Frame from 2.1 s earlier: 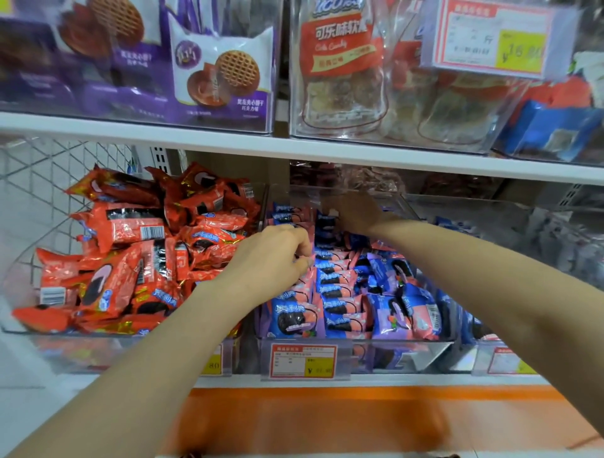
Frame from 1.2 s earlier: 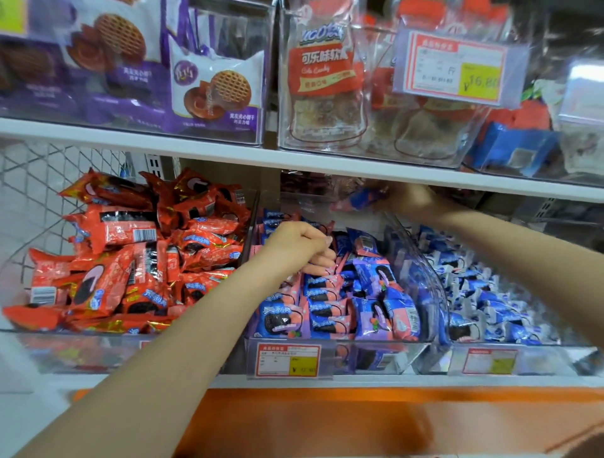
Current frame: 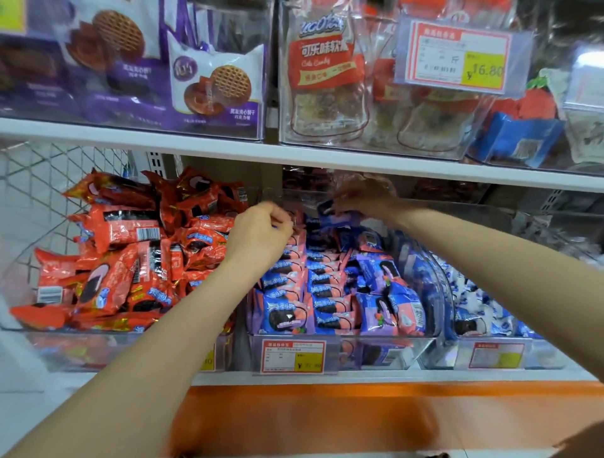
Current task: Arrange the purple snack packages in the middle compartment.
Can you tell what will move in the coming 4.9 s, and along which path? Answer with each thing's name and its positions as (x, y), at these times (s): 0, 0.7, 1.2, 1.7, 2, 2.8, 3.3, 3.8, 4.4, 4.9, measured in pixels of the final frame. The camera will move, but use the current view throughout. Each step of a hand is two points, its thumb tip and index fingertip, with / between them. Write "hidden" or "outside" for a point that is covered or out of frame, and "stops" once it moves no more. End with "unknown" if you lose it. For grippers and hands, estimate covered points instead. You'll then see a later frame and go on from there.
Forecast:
purple cookie snack pack: (338, 215) (316, 229) (321, 234) hidden hidden hidden hidden hidden hidden hidden
purple cookie snack pack: (367, 241) (367, 241) (367, 241) (357, 237) (369, 220) (321, 237) (329, 236) hidden hidden hidden
purple cookie snack pack: hidden hidden hidden hidden hidden hidden (356, 239) (353, 235) (369, 239) (331, 249)
left hand: (285, 216)/(289, 218) (284, 218)/(289, 222) (299, 229)/(304, 234) (322, 241)/(327, 244) (343, 246)/(330, 228) (297, 228)/(294, 224) (323, 238)/(319, 222) (326, 243)/(317, 213) (359, 238)/(351, 227) (333, 244)/(323, 224)
right hand: (336, 208)/(334, 199) (328, 235)/(321, 222) (349, 213)/(358, 206) (357, 241)/(361, 226) (378, 223)/(363, 197) (325, 245)/(326, 229) (362, 217)/(359, 207) (357, 246)/(347, 231) (378, 238)/(368, 222) (408, 230)/(397, 226)

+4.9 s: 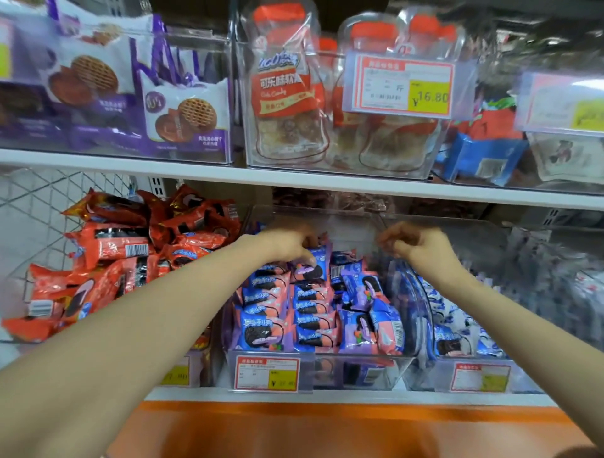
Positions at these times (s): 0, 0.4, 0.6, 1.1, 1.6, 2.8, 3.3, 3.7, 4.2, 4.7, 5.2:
purple cookie snack pack: (311, 265) (330, 237) (338, 246) (322, 267) stops
purple cookie snack pack: hidden hidden hidden (347, 256) (347, 256) (351, 260) (358, 252) (364, 229) (349, 247) (360, 249) (367, 246)
left hand: (318, 260)/(310, 239) (321, 245)/(323, 220) (334, 258)/(328, 234) (324, 266)/(316, 241) (314, 275)/(308, 246) (341, 270)/(348, 259) (349, 261)/(353, 245) (357, 243)/(358, 220) (349, 253)/(338, 234) (344, 241)/(346, 235) (338, 248)/(332, 227)
right hand: (391, 246)/(378, 243) (342, 259)/(345, 246) (342, 259)/(346, 247) (380, 249)/(368, 243) (379, 248)/(369, 248) (379, 248)/(370, 249) (380, 248)/(369, 246) (376, 206)/(373, 219) (353, 235)/(352, 234) (359, 261)/(360, 240) (367, 239)/(371, 215)

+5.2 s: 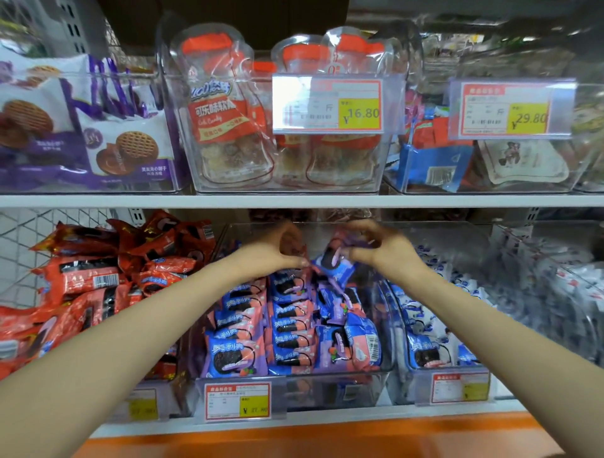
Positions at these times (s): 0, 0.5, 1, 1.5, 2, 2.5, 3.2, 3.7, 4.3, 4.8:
purple cookie snack pack: (336, 260) (326, 253) (294, 288) (293, 291) (292, 298) (292, 298) hidden hidden hidden hidden
purple cookie snack pack: (340, 304) (340, 304) (340, 304) (340, 304) (337, 295) (321, 266) (293, 298) (289, 306) (294, 306) (297, 307)
left hand: (311, 262)/(305, 241) (287, 281)/(280, 261) (297, 286)/(287, 273) (294, 286)/(288, 269) (309, 281)/(304, 260) (315, 265)/(306, 247) (277, 271)/(273, 269) (285, 300)/(280, 273) (290, 309)/(282, 272) (293, 312)/(300, 269)
right hand: (338, 251)/(342, 227) (328, 259)/(335, 238) (316, 266)/(313, 254) (339, 273)/(331, 260) (336, 294)/(326, 271) (322, 267)/(325, 249) (304, 302)/(305, 285) (297, 295)/(304, 283) (310, 269)/(304, 267) (315, 274)/(305, 269)

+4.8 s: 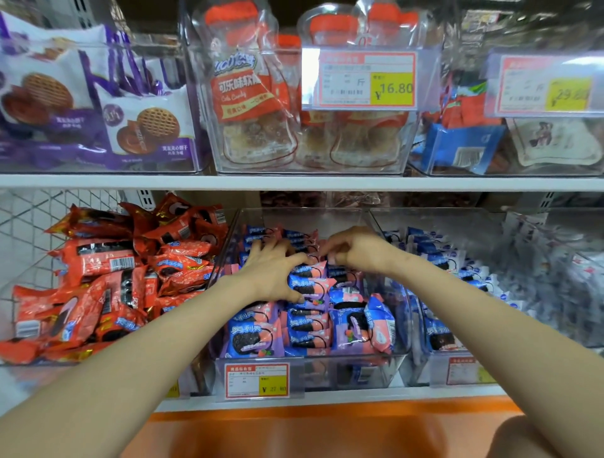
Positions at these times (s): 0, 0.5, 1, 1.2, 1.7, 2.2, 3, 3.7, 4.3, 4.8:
purple cookie snack pack: (380, 324) (380, 324) (380, 324) (380, 324) (380, 324) (367, 281) (290, 274) (314, 303) (311, 306) (309, 311)
purple cookie snack pack: (351, 330) (351, 330) (351, 330) (351, 330) (351, 330) (351, 330) (350, 329) (376, 251) (372, 265) (363, 254)
left hand: (307, 296)/(313, 254) (307, 299)/(298, 262) (312, 287)/(303, 252) (310, 288)/(300, 255) (342, 282)/(341, 269) (351, 262)/(352, 255) (292, 282)/(277, 269) (314, 305)/(312, 283) (311, 306)/(309, 279) (340, 234)/(345, 256)
right hand: (329, 258)/(319, 254) (332, 265)/(325, 265) (330, 265)/(321, 262) (346, 242)/(333, 238) (379, 284)/(356, 281) (380, 270)/(371, 259) (342, 339)/(335, 297) (370, 256)/(380, 242) (372, 263)/(373, 243) (363, 261)/(358, 245)

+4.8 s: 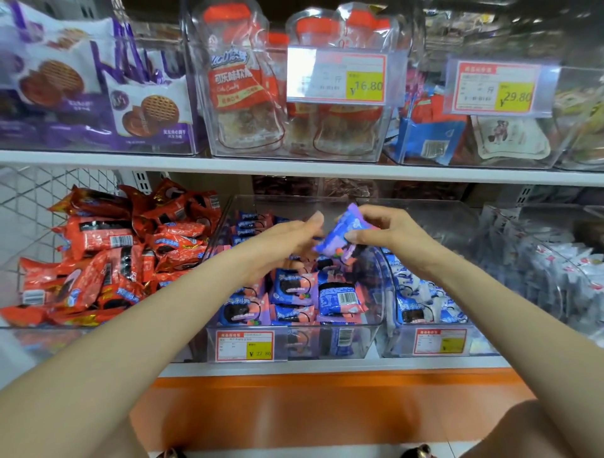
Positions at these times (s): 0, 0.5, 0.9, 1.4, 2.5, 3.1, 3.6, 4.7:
purple cookie snack pack: (342, 233) (315, 233) (293, 299) (289, 297) (290, 305) (290, 305) hidden hidden
purple cookie snack pack: (340, 298) (340, 298) (340, 298) hidden (338, 261) (316, 271) (297, 308) (291, 314)
left hand: (323, 217)/(328, 238) (282, 219)/(279, 221) (280, 265)/(275, 259) (295, 296)/(284, 272) (316, 280)/(315, 245) (309, 271)/(302, 260) (289, 306)/(284, 286) (332, 246)/(328, 231)
right hand: (343, 242)/(339, 227) (322, 241)/(323, 226) (296, 303)/(301, 283) (292, 300)/(304, 280) (342, 264)/(340, 260) (327, 278)/(340, 265) (309, 318)/(315, 299) (377, 246)/(380, 250)

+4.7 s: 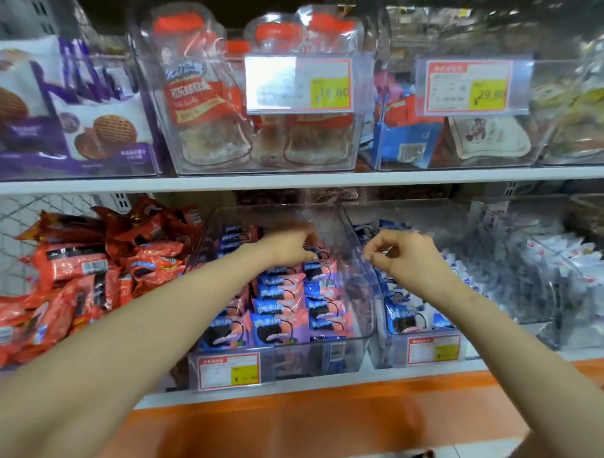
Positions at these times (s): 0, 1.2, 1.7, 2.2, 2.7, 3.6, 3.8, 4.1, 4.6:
purple cookie snack pack: (322, 288) (322, 288) (323, 289) (321, 279) (327, 277) (409, 227) (401, 233) (396, 237) (396, 236)
left hand: (319, 255)/(314, 239) (321, 277)/(303, 260) (332, 282)/(327, 268) (323, 283)/(318, 268) (328, 278)/(322, 263) (322, 289)/(318, 278) (316, 296)/(318, 285) (316, 300)/(321, 289) (315, 292)/(320, 274)
right hand: (364, 253)/(366, 258) (390, 251)/(391, 255) (382, 246)/(383, 251) (372, 247)/(369, 249) (371, 247)/(367, 250) (402, 235)/(417, 236) (393, 242)/(409, 241) (390, 248)/(403, 240) (392, 245)/(403, 238)

